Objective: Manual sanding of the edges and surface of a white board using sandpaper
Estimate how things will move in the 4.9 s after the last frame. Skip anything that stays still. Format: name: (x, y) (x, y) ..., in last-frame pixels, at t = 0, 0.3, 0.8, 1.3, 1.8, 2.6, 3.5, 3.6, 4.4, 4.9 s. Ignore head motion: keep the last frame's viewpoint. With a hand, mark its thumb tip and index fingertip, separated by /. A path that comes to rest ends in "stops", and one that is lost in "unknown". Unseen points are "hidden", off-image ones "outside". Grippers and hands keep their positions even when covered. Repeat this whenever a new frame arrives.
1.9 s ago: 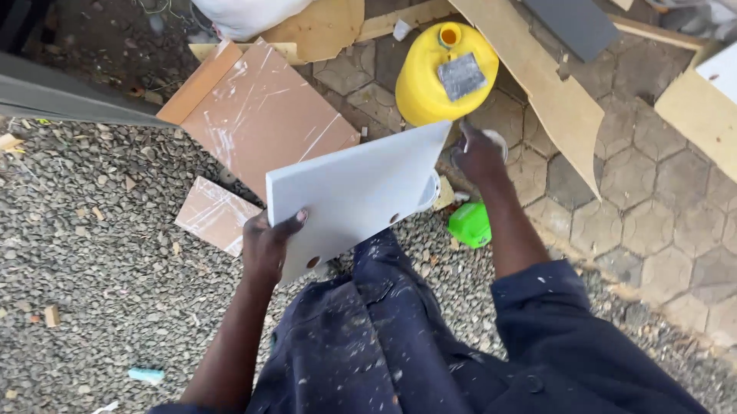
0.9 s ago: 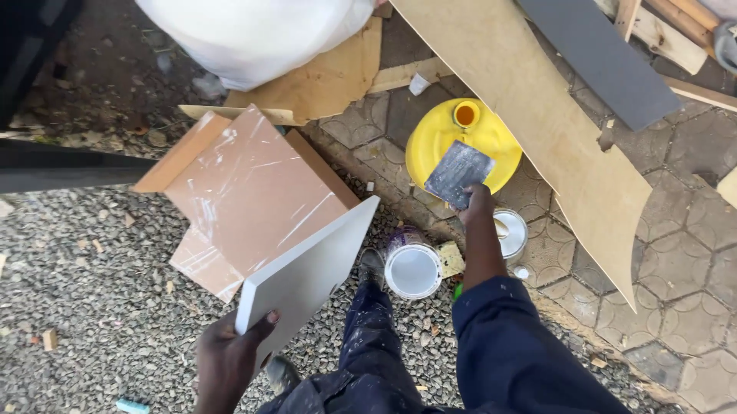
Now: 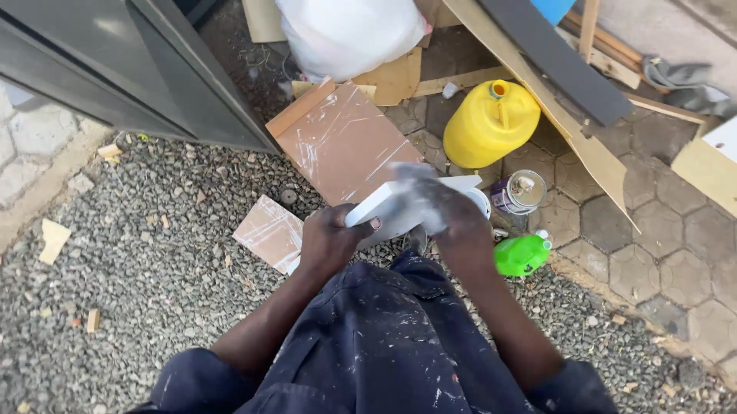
white board with hinge holes: (382, 215) (395, 240) (448, 274) (487, 328) (493, 328) (530, 336) (556, 330) (553, 329) (515, 337) (504, 320)
grey sandpaper sheet: (417, 193) (450, 219) (570, 253) (573, 265) (573, 270) (599, 332) (616, 248) (615, 252) (568, 261) (561, 274)
left hand: (375, 224)/(367, 208) (380, 257)/(376, 236) (384, 322)/(374, 297) (431, 375)/(419, 339) (443, 356)/(428, 335) (527, 350)/(511, 316) (515, 354)/(498, 328) (505, 356)/(486, 329) (484, 356)/(457, 330) (487, 333)/(465, 310)
right hand: (427, 219)/(414, 189) (456, 244)/(442, 220) (568, 276)/(572, 260) (601, 285)/(589, 266) (586, 297)/(575, 271) (609, 337)/(600, 320) (614, 281)/(614, 257) (610, 284)/(605, 260) (583, 291)/(577, 268) (558, 306)/(545, 285)

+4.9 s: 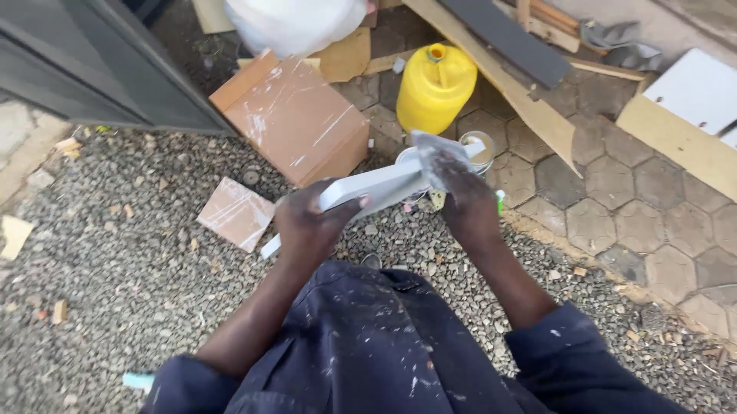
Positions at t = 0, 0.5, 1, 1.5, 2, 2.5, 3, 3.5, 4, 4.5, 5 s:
white board with hinge holes: (374, 191) (374, 196) (375, 167) (404, 184) (402, 186) (395, 184) (396, 186) (399, 177) (399, 177) (386, 183) (362, 193)
grey sandpaper sheet: (440, 160) (522, 161) (473, 157) (426, 188) (495, 133) (432, 145) (560, 139) (525, 145) (500, 122) (468, 139) (406, 159)
left hand: (356, 200)/(341, 187) (330, 201)/(312, 186) (288, 167)/(271, 153) (393, 190)/(387, 159) (387, 187)/(376, 180) (384, 188)/(373, 177) (364, 175)/(360, 158) (361, 162)/(354, 145) (383, 182)/(369, 172) (375, 196)/(367, 184) (371, 199)/(368, 182)
right hand: (442, 191)/(425, 170) (525, 169)/(526, 155) (493, 150)/(493, 154) (429, 183)/(433, 177) (514, 149)/(508, 135) (453, 170)/(437, 153) (581, 136)/(575, 146) (534, 138)/(551, 124) (490, 154)/(480, 131) (460, 176)/(442, 162) (427, 196)/(405, 180)

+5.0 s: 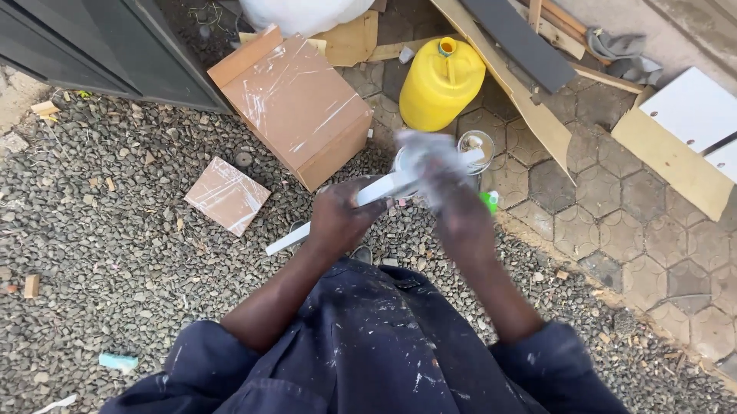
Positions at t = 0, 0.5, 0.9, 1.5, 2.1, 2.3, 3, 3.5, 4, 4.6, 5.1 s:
white board with hinge holes: (378, 193) (371, 192) (370, 188) (352, 165) (309, 139) (305, 137) (303, 129) (318, 124) (311, 118) (312, 127) (323, 130)
grey sandpaper sheet: (428, 163) (425, 168) (529, 154) (435, 167) (421, 124) (362, 146) (345, 126) (483, 97) (421, 147) (445, 131) (432, 128)
left hand: (387, 200)/(384, 181) (377, 199)/(374, 179) (352, 200)/(349, 182) (338, 175)/(338, 160) (299, 148)/(302, 133) (298, 144)/(302, 127) (312, 132)/(315, 115) (292, 147)/(295, 122) (279, 141)/(287, 117) (285, 152)/(288, 128) (294, 155)/(298, 130)
right hand: (446, 203)/(425, 184) (447, 205)/(420, 181) (543, 152)/(547, 141) (444, 188)/(434, 167) (421, 161)/(409, 133) (378, 165)/(369, 149) (348, 149)/(340, 126) (483, 109)/(488, 97) (408, 115)/(417, 129) (443, 112)/(445, 120) (432, 137)/(417, 119)

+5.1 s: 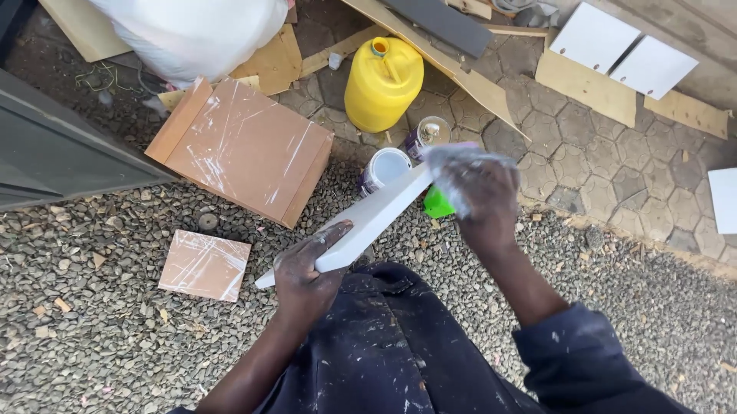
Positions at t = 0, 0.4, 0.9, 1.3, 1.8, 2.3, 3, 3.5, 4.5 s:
white board with hinge holes: (368, 219) (364, 220) (363, 217) (362, 218) (360, 208) (334, 225) (358, 215) (354, 218) (327, 225)
grey sandpaper sheet: (463, 175) (443, 181) (430, 179) (448, 161) (454, 156) (388, 218) (465, 189) (448, 204) (420, 205)
left hand: (349, 254)/(345, 228) (352, 253)/(344, 225) (348, 240)/(339, 214) (352, 237)/(345, 219) (349, 228)/(341, 217) (335, 230)/(333, 214) (338, 251)/(329, 226) (335, 255)/(330, 228) (319, 252)/(310, 227)
right hand: (464, 183)/(446, 171) (461, 205)/(438, 183) (444, 196)/(416, 176) (457, 191)/(434, 171) (437, 179)/(404, 152) (398, 220)/(384, 211) (455, 161)/(457, 165) (430, 166)/(449, 169) (393, 207)/(407, 198)

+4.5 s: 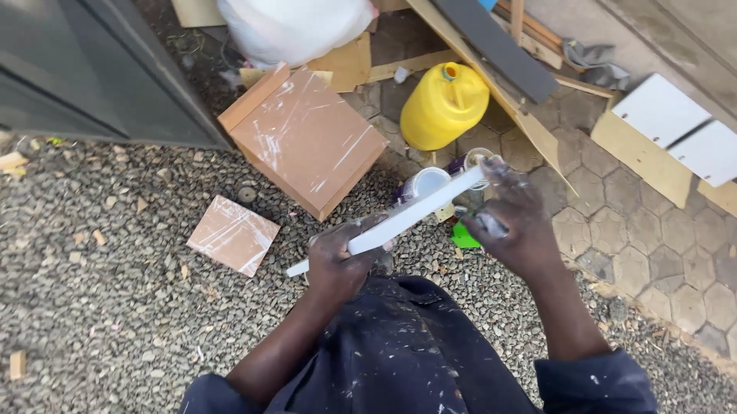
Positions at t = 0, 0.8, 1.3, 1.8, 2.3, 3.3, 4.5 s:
white board with hinge holes: (397, 221) (375, 210) (380, 208) (374, 209) (388, 217) (394, 220) (399, 222)
grey sandpaper sheet: (492, 224) (469, 216) (464, 220) (454, 263) (515, 171) (471, 203) (505, 216)
left hand: (385, 244)/(379, 218) (360, 246)/(344, 220) (359, 246)/(349, 220) (357, 244)/(345, 221) (365, 253)/(354, 228) (369, 256)/(361, 232) (389, 253)/(395, 229)
right hand: (465, 219)/(479, 215) (434, 217)/(455, 212) (428, 218)/(447, 213) (420, 274)/(423, 254) (524, 188)/(531, 173) (484, 206)/(499, 198) (481, 183)/(508, 186)

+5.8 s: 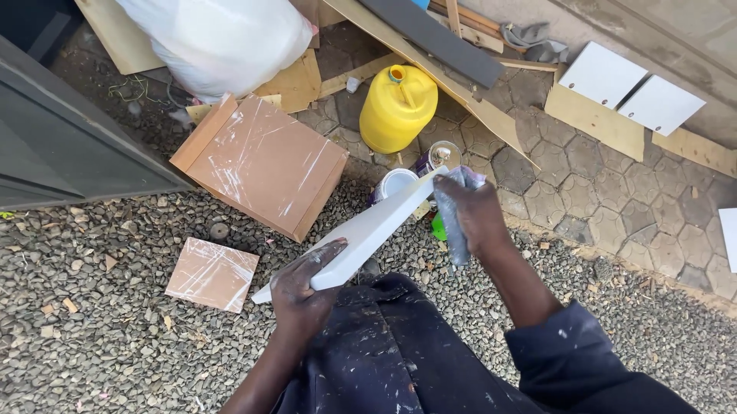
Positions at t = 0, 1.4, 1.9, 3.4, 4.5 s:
white board with hinge holes: (363, 233) (350, 236) (350, 238) (346, 235) (347, 229)
grey sandpaper sheet: (454, 212) (417, 211) (421, 210) (435, 177) (373, 275)
left hand: (348, 268)/(340, 244) (340, 267)/(324, 242) (334, 265)/(332, 240) (333, 269)/(318, 243) (335, 257)/(320, 234)
right hand: (433, 183)/(439, 189) (431, 224)/(414, 206) (426, 218)/(411, 203) (441, 198)/(416, 179) (378, 290)/(357, 276)

